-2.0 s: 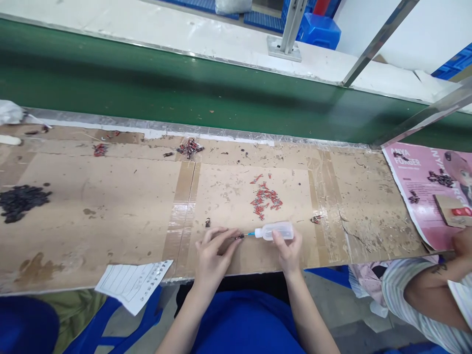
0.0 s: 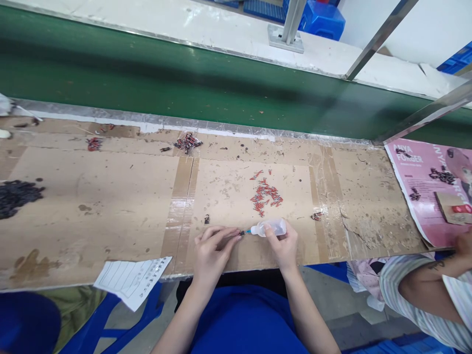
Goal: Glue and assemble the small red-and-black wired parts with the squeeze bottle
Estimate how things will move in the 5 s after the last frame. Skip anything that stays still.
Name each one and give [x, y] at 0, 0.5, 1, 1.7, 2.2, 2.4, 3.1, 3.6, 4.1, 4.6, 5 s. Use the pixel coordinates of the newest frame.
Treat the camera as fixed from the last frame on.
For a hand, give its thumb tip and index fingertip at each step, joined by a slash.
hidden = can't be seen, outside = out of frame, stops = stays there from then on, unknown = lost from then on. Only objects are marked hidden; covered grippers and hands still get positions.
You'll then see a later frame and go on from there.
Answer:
clear squeeze glue bottle with blue tip: [269, 229] [268, 221] [234, 224] [234, 224] [234, 224] [234, 224] [234, 224] [234, 224] [234, 224] [234, 224] [254, 233]
small black part: [242, 233] [231, 231] [200, 238] [242, 243] [248, 244] [249, 243] [255, 243] [257, 247] [293, 217] [325, 198] [325, 198]
small black part: [206, 219] [206, 219] [206, 219] [206, 219] [206, 219] [206, 219] [206, 219] [206, 219] [206, 219] [208, 220] [221, 225]
tiny red patterned piece: hidden hidden hidden [266, 225] [250, 240] [250, 239] [257, 240] [257, 243] hidden hidden hidden
left hand: [239, 234]/[237, 232] [226, 235]/[226, 230] [199, 241]/[194, 240] [240, 247]/[240, 241] [247, 249]/[247, 243] [249, 248]/[249, 241] [255, 246]/[253, 240] [248, 250]/[244, 249] [197, 235]/[190, 220] [194, 217]/[217, 214] [215, 223]/[224, 224]
right hand: [264, 225]/[266, 233] [260, 227]/[272, 221] [272, 210]/[273, 209] [269, 222]/[267, 221] [253, 239]/[246, 239] [252, 240]/[245, 240] [258, 244]/[256, 238] [254, 252]/[257, 242] [294, 220]/[295, 218] [228, 235]/[235, 211] [250, 246]/[251, 224]

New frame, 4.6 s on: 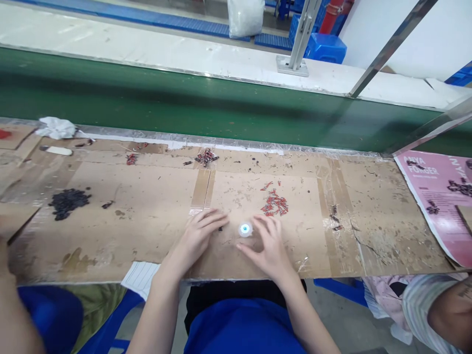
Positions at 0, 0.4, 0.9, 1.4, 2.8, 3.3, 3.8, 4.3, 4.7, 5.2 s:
clear squeeze glue bottle with blue tip: [246, 230] [265, 241] [275, 234] [271, 234] [273, 233] [257, 234] stops
small black part: [221, 228] [233, 233] [245, 236] [245, 236] [245, 236] [244, 236] [243, 236] [239, 237] [256, 252] [257, 256]
left hand: [208, 226]/[229, 223] [227, 232]/[234, 234] [239, 238]/[244, 238] [239, 238]/[243, 238] [239, 238]/[243, 238] [238, 238]/[242, 237] [238, 239]/[240, 238] [235, 242]/[236, 239] [252, 258]/[256, 254] [253, 263]/[257, 259]
right hand: [238, 244]/[246, 221] [260, 254]/[261, 233] [271, 230]/[270, 233] [266, 231]/[264, 234] [271, 230]/[268, 234] [251, 238]/[264, 233] [283, 210]/[284, 212] [290, 218]/[291, 223] [282, 226]/[284, 225] [277, 210]/[270, 204]

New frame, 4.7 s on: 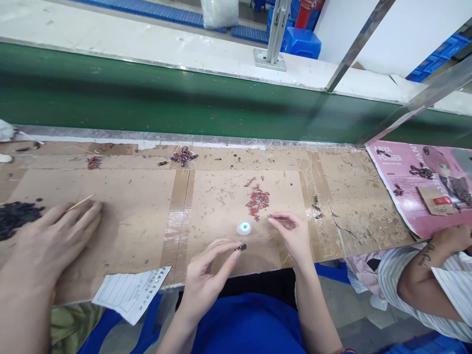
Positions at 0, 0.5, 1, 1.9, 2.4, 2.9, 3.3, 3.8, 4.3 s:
small black part: [242, 247] [245, 251] [240, 251] [246, 244] [252, 245] [281, 244] stops
tiny red patterned piece: hidden hidden hidden [268, 213] [273, 217] [277, 234] [286, 236] [279, 237] [280, 240]
left hand: [237, 252]/[242, 249] [239, 257]/[243, 253] [236, 257]/[239, 255] [242, 251]/[243, 241] [246, 253]/[246, 246] [275, 249]/[280, 243] [276, 247]/[278, 238] [271, 242]/[276, 238] [270, 245]/[278, 242]
right hand: [267, 219]/[270, 217] [262, 204]/[255, 199] [272, 206]/[266, 204] [274, 218]/[265, 217] [281, 221]/[270, 219] [281, 236]/[276, 238] [287, 238]/[286, 237] [282, 241]/[282, 238] [282, 245]/[275, 240]

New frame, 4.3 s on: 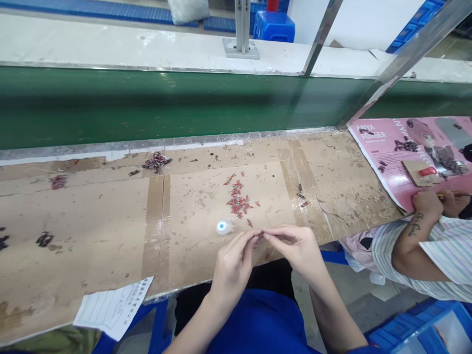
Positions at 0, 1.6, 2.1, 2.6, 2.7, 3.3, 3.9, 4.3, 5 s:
clear squeeze glue bottle with blue tip: [223, 227] [223, 227] [223, 227] [223, 227] [223, 227] [230, 230] [256, 227] [251, 228] [249, 229]
small black part: [262, 234] [279, 218] [304, 201] stops
small black part: [44, 239] [44, 239] [52, 234] [112, 239] [141, 237] [203, 234] [226, 239] stops
left hand: [253, 238]/[262, 234] [163, 249]/[145, 230] [66, 231]/[58, 232] [132, 239]/[127, 238] [149, 237]/[147, 237] [200, 235]/[207, 230] [223, 242]/[224, 235] stops
right hand: [264, 236]/[258, 233] [279, 221]/[283, 212] [299, 213]/[301, 201] [268, 247]/[264, 250] [267, 239]/[263, 243] [220, 238]/[227, 227] [254, 228]/[254, 225] [247, 227]/[251, 228] [246, 228]/[249, 230]

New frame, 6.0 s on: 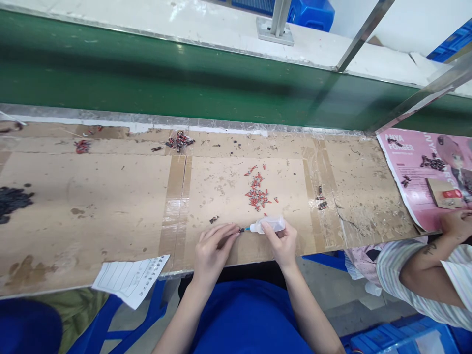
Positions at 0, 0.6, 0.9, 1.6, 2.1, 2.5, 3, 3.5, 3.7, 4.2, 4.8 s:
clear squeeze glue bottle with blue tip: [268, 226] [269, 220] [241, 218] [242, 219] [242, 219] [242, 219] [242, 219] [242, 219] [242, 219] [242, 219] [274, 224]
small black part: [242, 230] [240, 230] [215, 236] [234, 245] [246, 244] [248, 240] [250, 240] [259, 240] [289, 222] [315, 208] [315, 208]
tiny red patterned piece: hidden hidden hidden [268, 227] [250, 240] [250, 238] [253, 237] [261, 237] hidden hidden hidden
left hand: [237, 232]/[237, 228] [237, 232]/[238, 227] [212, 240]/[217, 233] [230, 247]/[233, 245] [241, 249]/[242, 246] [245, 245]/[246, 243] [249, 244]/[249, 240] [257, 247]/[260, 239] [243, 255]/[249, 243] [218, 219]/[226, 217] [197, 225]/[220, 224]
right hand: [262, 223]/[262, 226] [259, 224]/[273, 217] [227, 221]/[240, 211] [270, 226]/[268, 229] [252, 243]/[249, 241] [251, 241]/[248, 239] [252, 245]/[254, 235] [262, 240]/[260, 232] [293, 221]/[293, 216] [244, 232]/[254, 208] [272, 229]/[268, 218]

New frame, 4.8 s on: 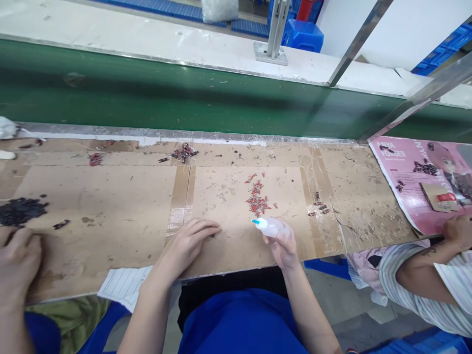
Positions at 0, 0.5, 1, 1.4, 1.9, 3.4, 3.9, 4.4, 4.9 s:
clear squeeze glue bottle with blue tip: [273, 228] [265, 225] [257, 225] [256, 225] [258, 225] [232, 224] stops
small black part: [214, 234] [229, 230] [231, 229] [231, 229] [232, 229] [199, 221] [214, 236] [240, 245] [240, 244]
tiny red patterned piece: hidden hidden hidden hidden hidden hidden [267, 222] [243, 241] [243, 240]
left hand: [199, 233]/[221, 231] [228, 232]/[230, 228] [227, 232]/[231, 231] [227, 233]/[231, 232] [227, 232]/[231, 232] [199, 224]/[196, 222] [214, 242]/[209, 238] [236, 253]/[237, 245] [236, 252]/[238, 245]
right hand: [271, 234]/[268, 224] [263, 221]/[263, 224] [252, 224]/[254, 228] [252, 224]/[254, 230] [254, 223]/[257, 229] [267, 211]/[267, 199] [269, 221]/[266, 220] [246, 241]/[244, 245] [242, 243]/[242, 250]

